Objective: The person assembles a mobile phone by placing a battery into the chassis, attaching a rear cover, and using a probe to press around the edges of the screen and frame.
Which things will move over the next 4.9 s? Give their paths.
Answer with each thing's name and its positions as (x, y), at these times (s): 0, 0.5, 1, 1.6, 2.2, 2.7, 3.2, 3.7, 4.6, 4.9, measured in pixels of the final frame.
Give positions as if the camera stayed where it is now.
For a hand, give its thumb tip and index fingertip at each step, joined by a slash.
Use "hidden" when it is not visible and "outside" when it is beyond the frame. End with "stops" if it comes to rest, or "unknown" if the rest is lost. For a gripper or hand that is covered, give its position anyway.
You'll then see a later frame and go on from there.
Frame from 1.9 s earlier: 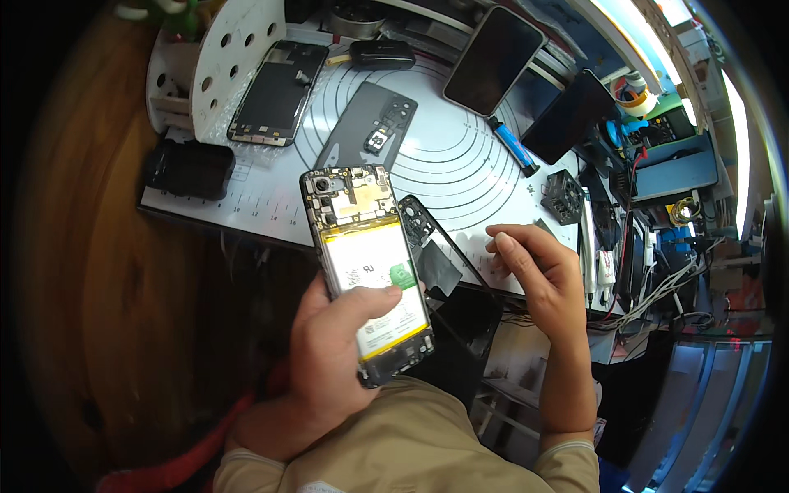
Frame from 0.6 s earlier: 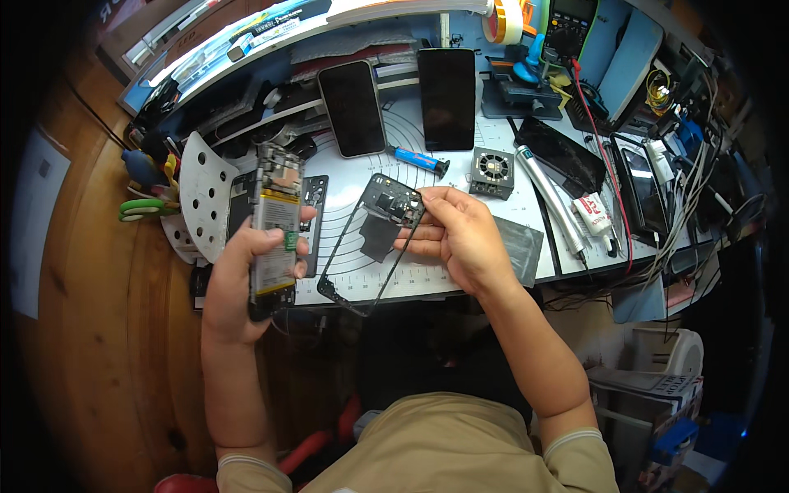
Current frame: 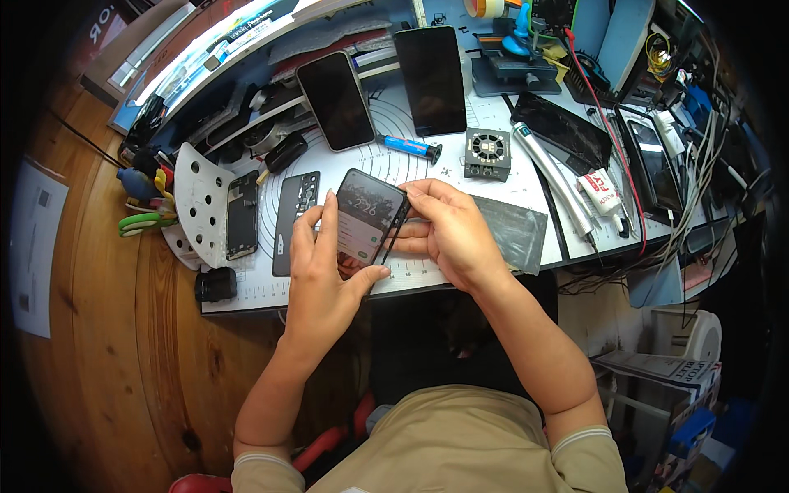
smartphone with exposed battery: (362, 224) (368, 225) (365, 226) (344, 251) (362, 244) (376, 315) (383, 340) (392, 346) (387, 340) (377, 339)
black plastic phone mid-frame: (380, 234) (378, 231) (372, 230) (345, 251) (362, 244) (374, 314) (381, 338) (391, 341) (386, 334) (376, 336)
left hand: (382, 271)/(331, 196) (387, 274)/(337, 195) (385, 270)/(335, 201) (348, 199)/(349, 190) (344, 198)/(339, 189) (366, 313)/(372, 297) (374, 342)/(382, 321) (380, 343)/(385, 326) (342, 340)/(341, 324) (340, 345)/(334, 326)
right hand: (414, 186)/(396, 193) (417, 182)/(395, 191) (388, 201)/(386, 187) (371, 208)/(364, 195) (374, 247)/(372, 234) (392, 330)/(390, 311) (401, 355)/(411, 320) (413, 358)/(413, 333) (435, 350)/(436, 314) (437, 353)/(437, 317)

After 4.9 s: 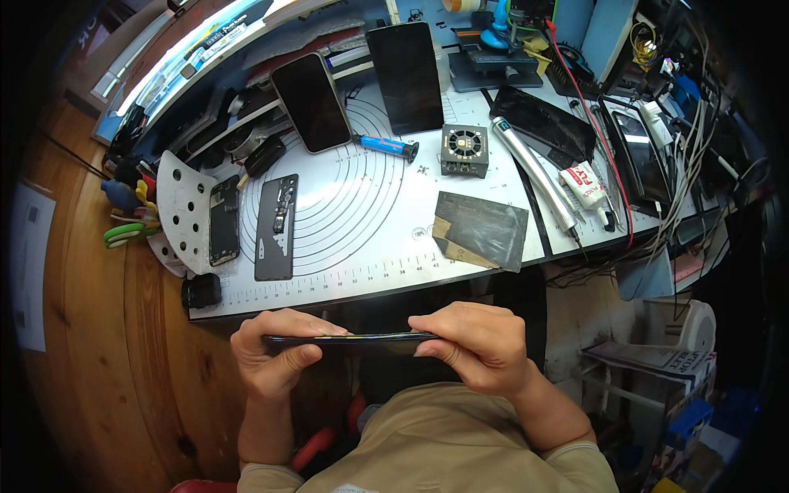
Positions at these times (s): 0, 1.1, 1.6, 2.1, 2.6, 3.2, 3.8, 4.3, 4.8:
smartphone with exposed battery: (355, 343) (351, 359) (354, 356) (378, 375) (426, 378) (442, 408) (429, 407) (429, 411) (430, 415)
black plastic phone mid-frame: (355, 339) (351, 355) (354, 351) (378, 372) (426, 378) (442, 408) (429, 407) (429, 411) (430, 415)
left hand: (318, 349)/(311, 330) (314, 365)/(308, 345) (320, 361)/(311, 341) (347, 404)/(339, 382) (415, 438)/(419, 436) (438, 393)/(418, 332) (442, 395)/(417, 346) (439, 390)/(417, 348) (440, 397)/(421, 353)
right hand: (416, 355)/(414, 319) (401, 372)/(400, 325) (406, 370)/(402, 327) (433, 380)/(421, 345) (490, 368)/(471, 315) (470, 390)/(453, 363) (460, 403)/(452, 397) (469, 393)/(451, 387) (468, 389)/(455, 388)

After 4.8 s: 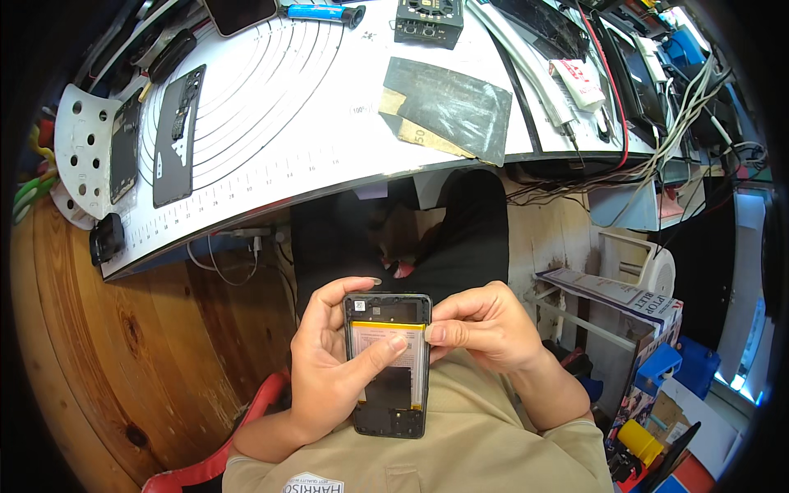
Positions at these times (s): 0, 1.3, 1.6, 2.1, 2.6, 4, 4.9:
smartphone with exposed battery: (388, 364) (419, 334) (423, 363) (344, 303) (353, 305) (307, 279) (286, 271)
black plastic phone mid-frame: (388, 364) (422, 338) (429, 368) (344, 303) (353, 305) (307, 279) (286, 271)
left hand: (400, 340)/(368, 280) (375, 387)/(414, 314) (360, 361)/(425, 299) (325, 318)/(369, 230) (334, 280)/(402, 257) (336, 303)/(278, 229) (287, 275)/(272, 225)
right hand: (436, 326)/(417, 324) (454, 325)/(452, 280) (466, 322)/(467, 300) (401, 346)/(394, 319) (381, 361)/(362, 345) (385, 300)/(377, 266) (509, 161)/(508, 139)

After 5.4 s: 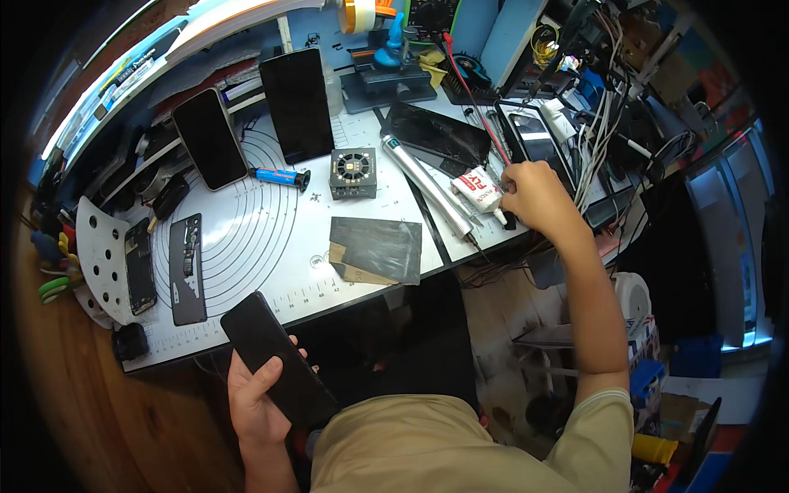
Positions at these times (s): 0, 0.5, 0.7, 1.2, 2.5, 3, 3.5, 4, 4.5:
smartphone with exposed battery: (279, 360) (293, 354) (285, 351) (283, 347) (284, 342) (284, 343) (288, 343) (285, 347) (281, 347)
black plastic phone mid-frame: (279, 360) (293, 354) (285, 351) (283, 347) (284, 342) (284, 343) (288, 343) (285, 347) (281, 347)
curved metal tweezers: (503, 187) (550, 167) (432, 274) (328, 322) (321, 328) (315, 324) (316, 324) (317, 330) (316, 324)
left hand: (275, 360)/(265, 326) (289, 354)/(288, 314) (283, 350)/(285, 306) (277, 343)/(282, 304) (284, 344)/(290, 300) (283, 343)/(289, 299) (284, 341)/(287, 301) (277, 341)/(287, 304) (274, 345)/(288, 300)
right hand: (508, 195)/(511, 186) (540, 176)/(542, 167) (459, 274)/(451, 261) (359, 322)/(337, 312) (356, 323)/(340, 317) (348, 316)/(333, 310) (344, 313)/(334, 311) (330, 324)/(329, 322) (336, 318)/(330, 314)

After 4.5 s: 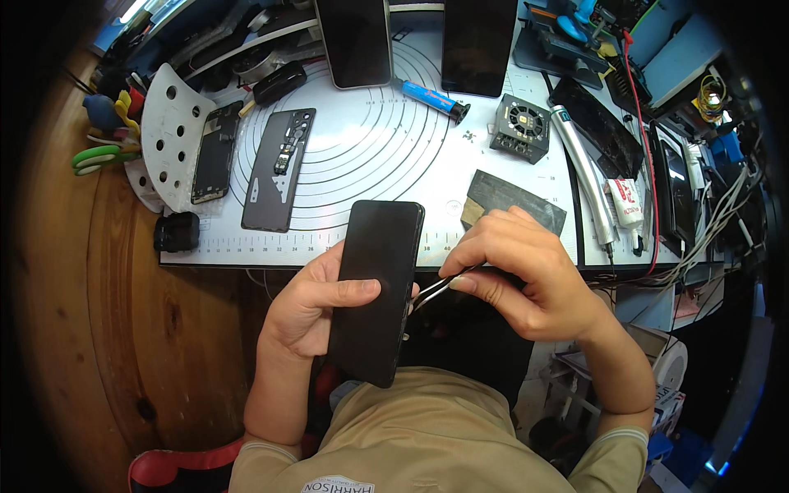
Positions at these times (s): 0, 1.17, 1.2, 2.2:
smartphone with exposed battery: (375, 292) (377, 297) (377, 297) (354, 283)
curved metal tweezers: (446, 283) (437, 303) (437, 302) (572, 204)
left hand: (372, 288)/(399, 240) (372, 292)/(402, 246) (371, 292)/(401, 245) (341, 285)/(353, 239)
right hand: (463, 283)/(461, 276) (447, 295)/(447, 296) (448, 296)/(448, 296) (426, 338)/(445, 302)

